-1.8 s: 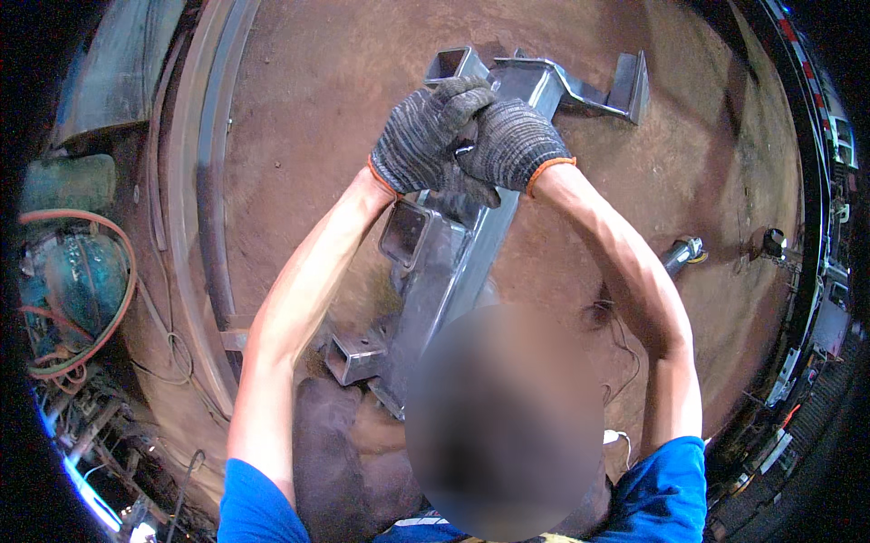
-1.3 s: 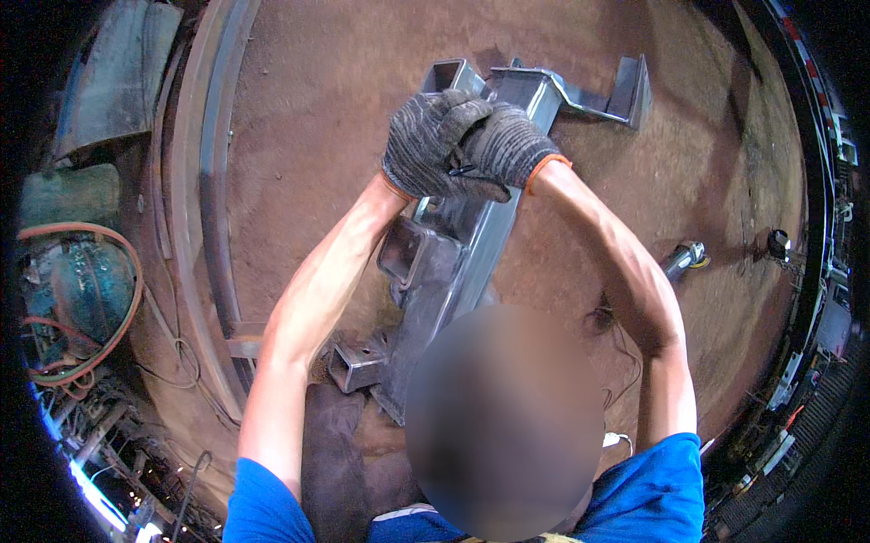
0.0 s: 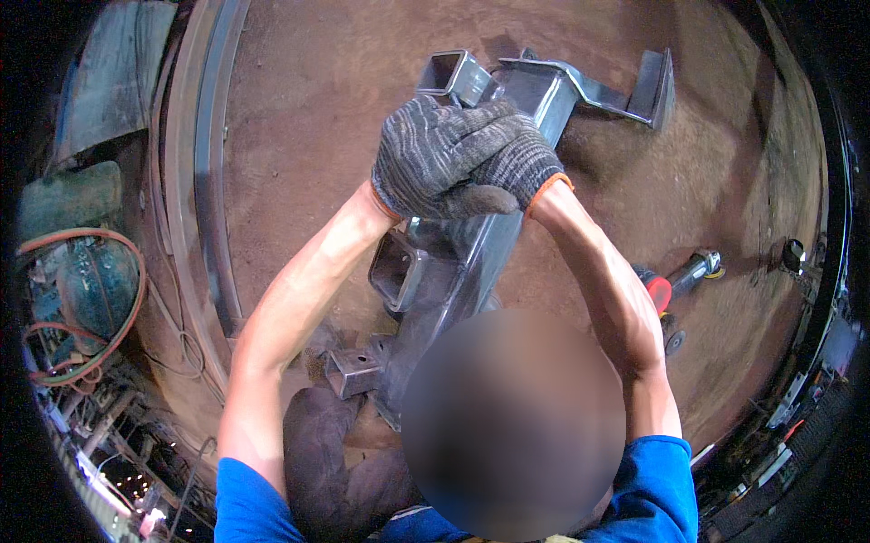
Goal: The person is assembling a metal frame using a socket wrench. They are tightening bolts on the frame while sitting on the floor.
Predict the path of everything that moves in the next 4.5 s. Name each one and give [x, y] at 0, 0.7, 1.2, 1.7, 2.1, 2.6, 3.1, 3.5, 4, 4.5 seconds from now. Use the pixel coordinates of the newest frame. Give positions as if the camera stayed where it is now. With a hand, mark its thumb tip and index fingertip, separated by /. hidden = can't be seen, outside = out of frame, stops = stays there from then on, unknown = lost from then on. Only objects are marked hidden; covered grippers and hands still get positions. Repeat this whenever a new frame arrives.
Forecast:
metal T-handle socket wrench: hidden [476, 119] hidden hidden hidden [452, 180] [460, 176] hidden hidden hidden
left hand: [503, 201]/[518, 129] [470, 232]/[455, 118] [497, 179]/[513, 123] [480, 171]/[499, 131] [492, 171]/[492, 104] [499, 181]/[510, 114] [506, 169]/[515, 130] [494, 164]/[511, 109] [489, 162]/[502, 120] [527, 139]/[521, 116]
right hand: [450, 158]/[454, 140] [448, 122]/[465, 136] [439, 148]/[440, 130] [442, 150]/[442, 133] [452, 155]/[462, 143] [433, 173]/[431, 135] [442, 190]/[444, 136] [457, 185]/[449, 147] [433, 175]/[429, 138] [477, 86]/[461, 72]

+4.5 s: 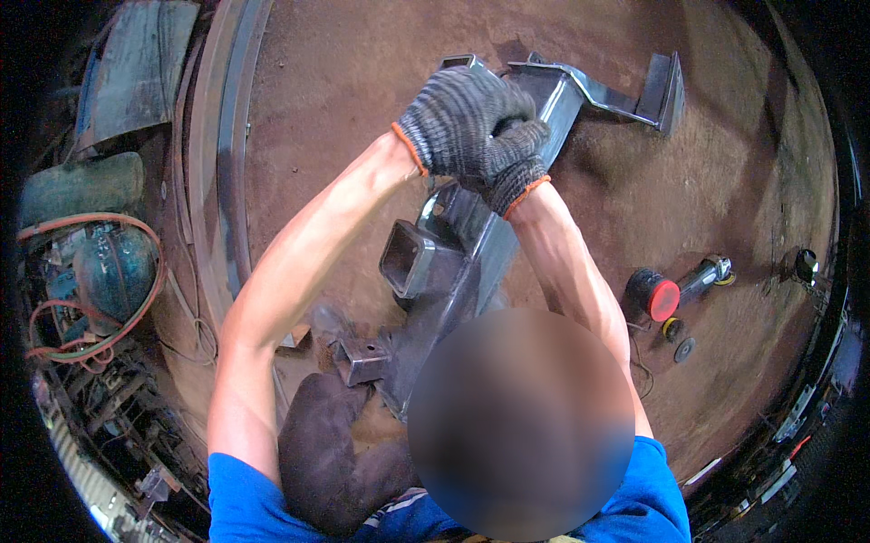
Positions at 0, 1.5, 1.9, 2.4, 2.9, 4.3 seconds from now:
left hand: [530, 139]/[525, 117] [559, 133]/[539, 109] [446, 179]/[450, 181] [526, 215]/[510, 197] [532, 209]/[507, 200] [501, 213]/[489, 164]
right hand: [484, 89]/[469, 76] [516, 109]/[473, 97] [483, 199]/[477, 152] [515, 164]/[489, 151] [517, 169]/[486, 155] [473, 181]/[487, 145]

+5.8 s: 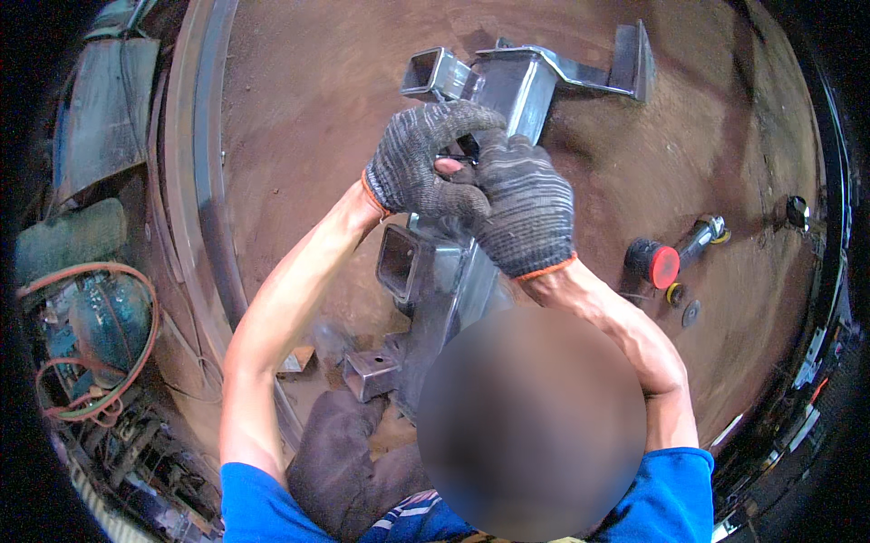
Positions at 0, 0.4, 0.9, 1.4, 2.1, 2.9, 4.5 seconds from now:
metal T-handle socket wrench: [458, 155] [459, 151] [457, 142] [456, 132] hidden hidden [464, 120]
left hand: [482, 207]/[494, 125] [493, 150]/[492, 138] [503, 130]/[473, 132] [430, 182]/[406, 103] [514, 172]/[474, 132] [495, 165]/[470, 157] [477, 185]/[474, 140]
right hand: [438, 181]/[479, 159] [449, 161]/[481, 157] [459, 164]/[468, 162] [500, 184]/[472, 154] [489, 152]/[470, 148] [523, 148]/[510, 136] [517, 173]/[489, 161]

